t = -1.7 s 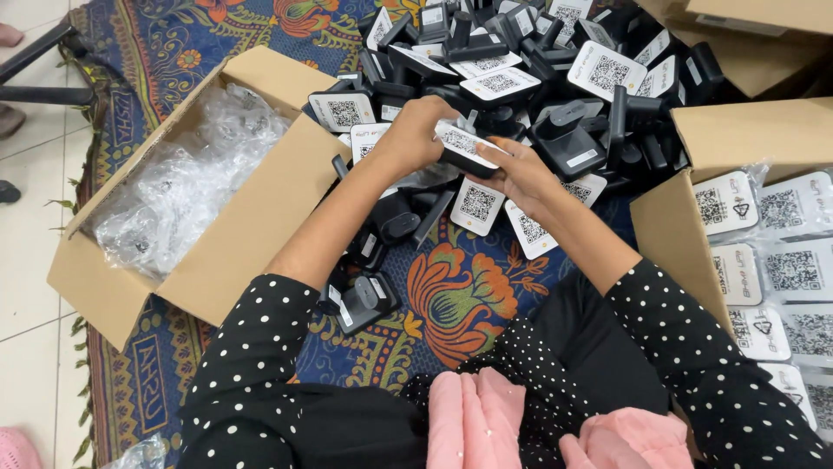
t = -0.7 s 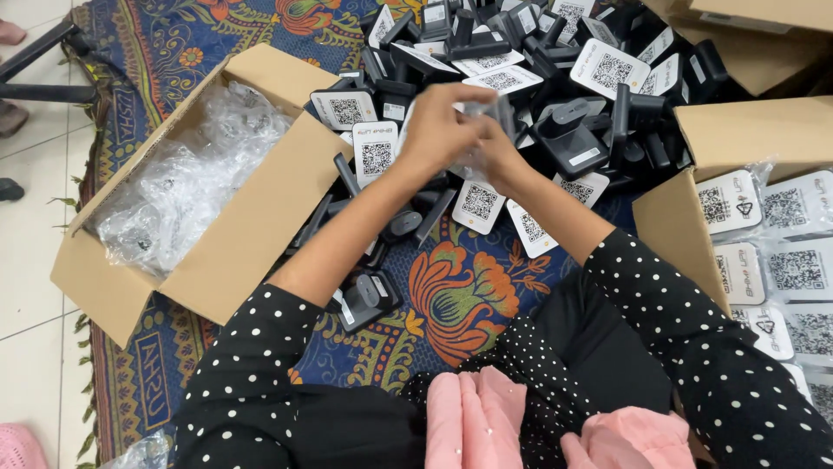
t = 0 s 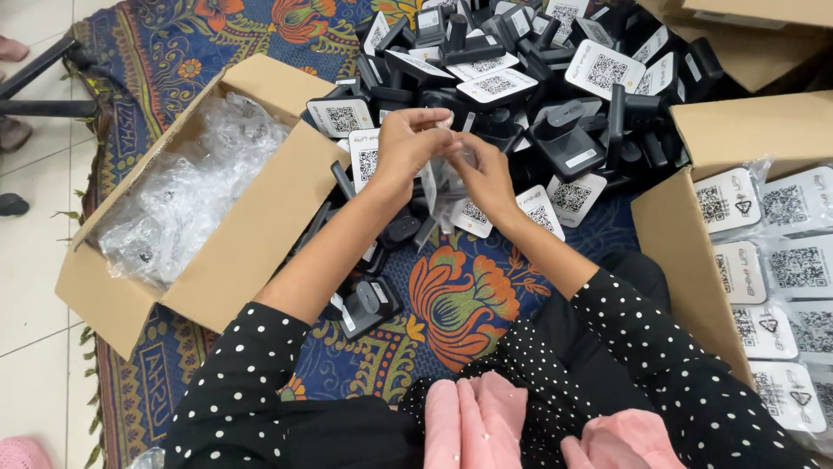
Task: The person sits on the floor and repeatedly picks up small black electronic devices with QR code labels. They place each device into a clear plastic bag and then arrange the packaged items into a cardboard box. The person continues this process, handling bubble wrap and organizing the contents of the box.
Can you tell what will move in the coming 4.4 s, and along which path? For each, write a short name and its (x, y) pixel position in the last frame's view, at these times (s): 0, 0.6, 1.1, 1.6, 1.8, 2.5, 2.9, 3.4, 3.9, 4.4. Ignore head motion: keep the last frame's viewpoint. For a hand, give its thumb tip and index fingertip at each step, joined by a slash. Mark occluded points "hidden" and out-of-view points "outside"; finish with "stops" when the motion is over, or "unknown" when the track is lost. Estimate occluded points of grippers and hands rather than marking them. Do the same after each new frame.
black QR code device: (445, 182) (494, 193) (648, 133) outside outside (806, 264) (720, 278) stops
clear plastic bag: (445, 180) (497, 184) (654, 140) outside outside (808, 264) (721, 279) stops
left hand: (448, 133)/(449, 116) (484, 197)/(486, 147) (568, 131)/(571, 139) outside/(828, 258) (761, 327)/(797, 291) (673, 284)/(695, 264) (427, 198)/(428, 171) (210, 234)/(198, 217) (232, 186)/(214, 157) (216, 199)/(220, 207)
right hand: (446, 152)/(444, 140) (518, 131)/(512, 129) (711, 202)/(660, 190) outside (827, 370)/outside (691, 303)/(747, 278) (443, 230)/(452, 189) (248, 217)/(231, 164) (234, 252)/(231, 221) (218, 254)/(212, 209)

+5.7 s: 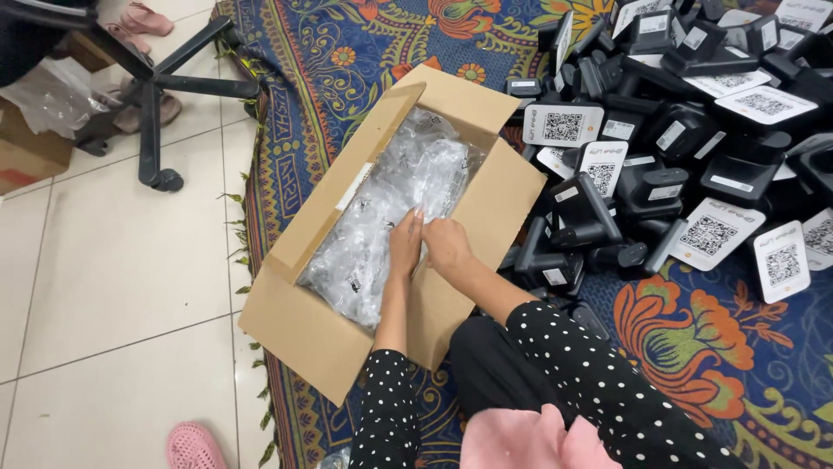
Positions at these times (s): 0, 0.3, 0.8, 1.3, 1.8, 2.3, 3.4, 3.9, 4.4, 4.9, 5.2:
clear plastic bag: (439, 180) (437, 184) (407, 193) (679, 217) (736, 257) (659, 241) (676, 265) (674, 275) (679, 269) (685, 269) (691, 280)
black QR code device: (653, 251) (653, 251) (653, 251) (653, 251) (653, 251) (653, 251) (653, 251) (653, 251) (648, 259) (714, 272) (723, 289)
left hand: (419, 213)/(419, 208) (417, 224)/(422, 215) (383, 223)/(381, 218) (615, 230)/(628, 213) (698, 263)/(695, 253) (630, 258)/(637, 254) (690, 330)/(691, 317) (619, 301)/(647, 272) (643, 288)/(656, 262) (646, 268)/(664, 245) (662, 276)/(682, 254)
right hand: (433, 258)/(435, 245) (434, 263)/(431, 245) (407, 272)/(411, 254) (707, 228)/(695, 220) (781, 276)/(824, 240) (657, 306)/(646, 295) (690, 293)/(690, 281) (675, 287)/(675, 243) (640, 282)/(653, 265) (747, 305)/(742, 274) (756, 320)/(755, 299)

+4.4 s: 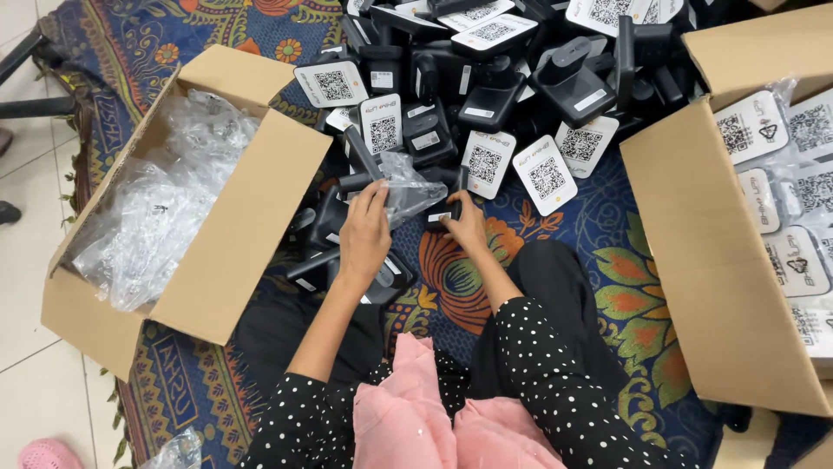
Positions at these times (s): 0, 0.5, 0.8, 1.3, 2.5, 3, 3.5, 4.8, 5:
clear plastic bag: (407, 189) (404, 187) (404, 195) (406, 182) (439, 183) (433, 227) (441, 232) (428, 263) (428, 264)
black QR code device: (445, 195) (465, 192) (464, 203) (441, 196) (436, 187) (421, 222) (431, 227) (430, 268) (432, 271)
left hand: (382, 210)/(384, 185) (371, 191)/(379, 168) (379, 194)/(390, 173) (391, 192)/(414, 165) (461, 271)/(479, 240) (485, 301)/(507, 269) (431, 235)/(435, 206) (424, 227)/(428, 232) (409, 228)/(399, 219)
right hand: (441, 217)/(451, 200) (485, 215)/(491, 191) (488, 226)/(487, 208) (477, 221)/(481, 189) (478, 216)/(470, 206) (483, 228)/(469, 219) (476, 218)/(465, 213) (437, 242)/(439, 218) (431, 245)/(431, 231)

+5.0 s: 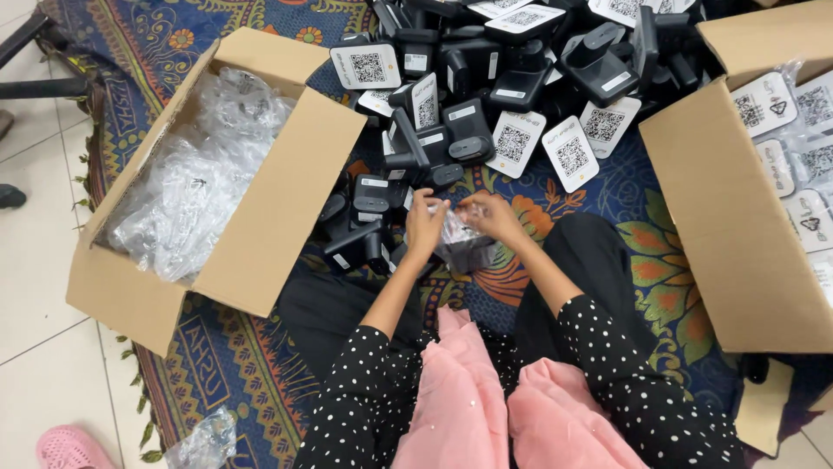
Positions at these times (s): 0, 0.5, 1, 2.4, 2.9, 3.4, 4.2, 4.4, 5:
black QR code device: (777, 168) (777, 168) (777, 168) (731, 145) (745, 138) (747, 145) (766, 149) (755, 153) (727, 147)
clear plastic bag: (780, 168) (780, 168) (780, 168) (733, 145) (746, 138) (748, 145) (768, 148) (756, 153) (727, 147)
clear plastic bag: (462, 237) (479, 245) (657, 137) (766, 273) (773, 268) (744, 267) (762, 259) (789, 259) (803, 284)
black QR code device: (465, 245) (478, 249) (655, 140) (762, 276) (767, 270) (742, 269) (758, 260) (784, 261) (803, 284)
left hand: (445, 202)/(434, 194) (480, 251)/(472, 231) (653, 159)/(662, 121) (738, 175)/(732, 180) (731, 176)/(746, 177) (760, 235)/(791, 214) (706, 164)/(745, 142) (709, 163)/(753, 154) (716, 171)/(727, 172)
right hand: (464, 219)/(462, 206) (483, 210)/(480, 206) (742, 186)/(673, 170) (783, 292)/outside (785, 291)/outside (780, 302)/(824, 259) outside outside (728, 207)/(774, 188)

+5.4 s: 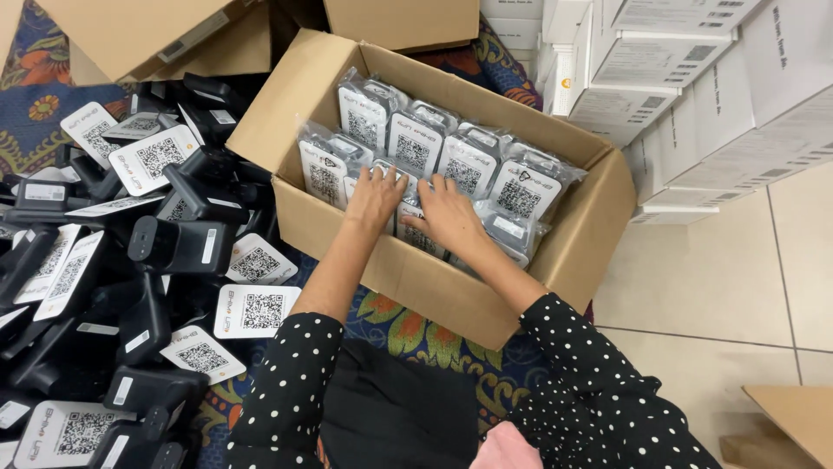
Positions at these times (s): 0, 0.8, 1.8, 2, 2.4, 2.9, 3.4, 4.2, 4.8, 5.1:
black QR code device: (380, 184) (379, 202) stops
clear plastic bag: (380, 184) (379, 202) stops
clear plastic bag: hidden hidden hidden outside outside outside outside outside (273, 443) (264, 468)
left hand: (390, 196)/(404, 173) (445, 227)/(429, 189) outside outside outside outside outside outside (207, 461)/(204, 454) (191, 453)/(219, 448)
right hand: (404, 223)/(422, 188) (442, 237)/(461, 204) outside outside outside (248, 401)/(236, 394) (261, 413)/(250, 423) (235, 404)/(189, 447) (239, 455)/(225, 442) outside

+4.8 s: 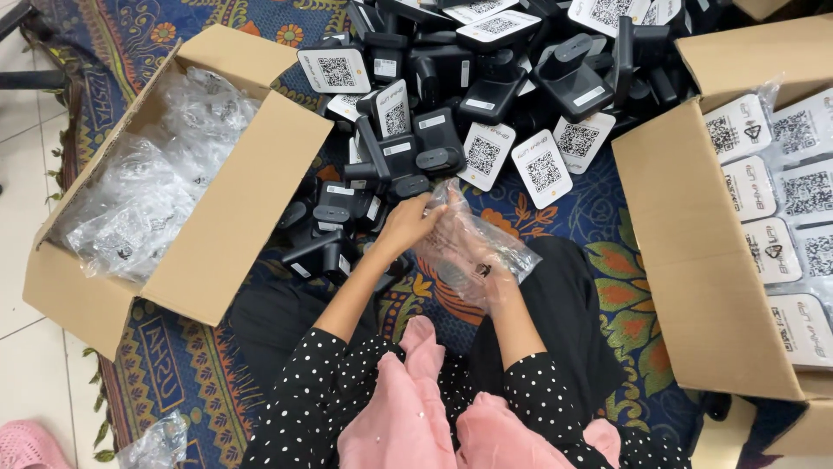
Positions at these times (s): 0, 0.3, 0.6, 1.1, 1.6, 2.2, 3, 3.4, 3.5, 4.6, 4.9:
clear plastic bag: (471, 245) (470, 250) (444, 232) (411, 192) (400, 196) (357, 181) (360, 196) (353, 200) (353, 198) (388, 195) (389, 171)
black QR code device: (391, 268) (391, 268) (391, 268) (391, 268) (391, 268) (391, 268) (395, 270) (421, 242) (422, 241) (469, 213) (439, 228)
left hand: (445, 208)/(431, 202) (439, 193)/(439, 209) (402, 166)/(396, 173) (344, 147)/(339, 151) (430, 200)/(396, 161) (326, 188)/(333, 177) (339, 209)/(344, 188) (327, 215)/(335, 193) (325, 214)/(333, 194) (367, 192)/(382, 165) (391, 198)/(411, 169)
right hand: (454, 227)/(441, 211) (457, 239)/(438, 196) (452, 222)/(423, 203) (492, 215)/(456, 178) (486, 216)/(459, 187) (434, 223)/(429, 219) (393, 257)/(396, 241) (405, 275)/(423, 247) (420, 278)/(442, 239) (525, 218)/(451, 198) (495, 222)/(453, 216)

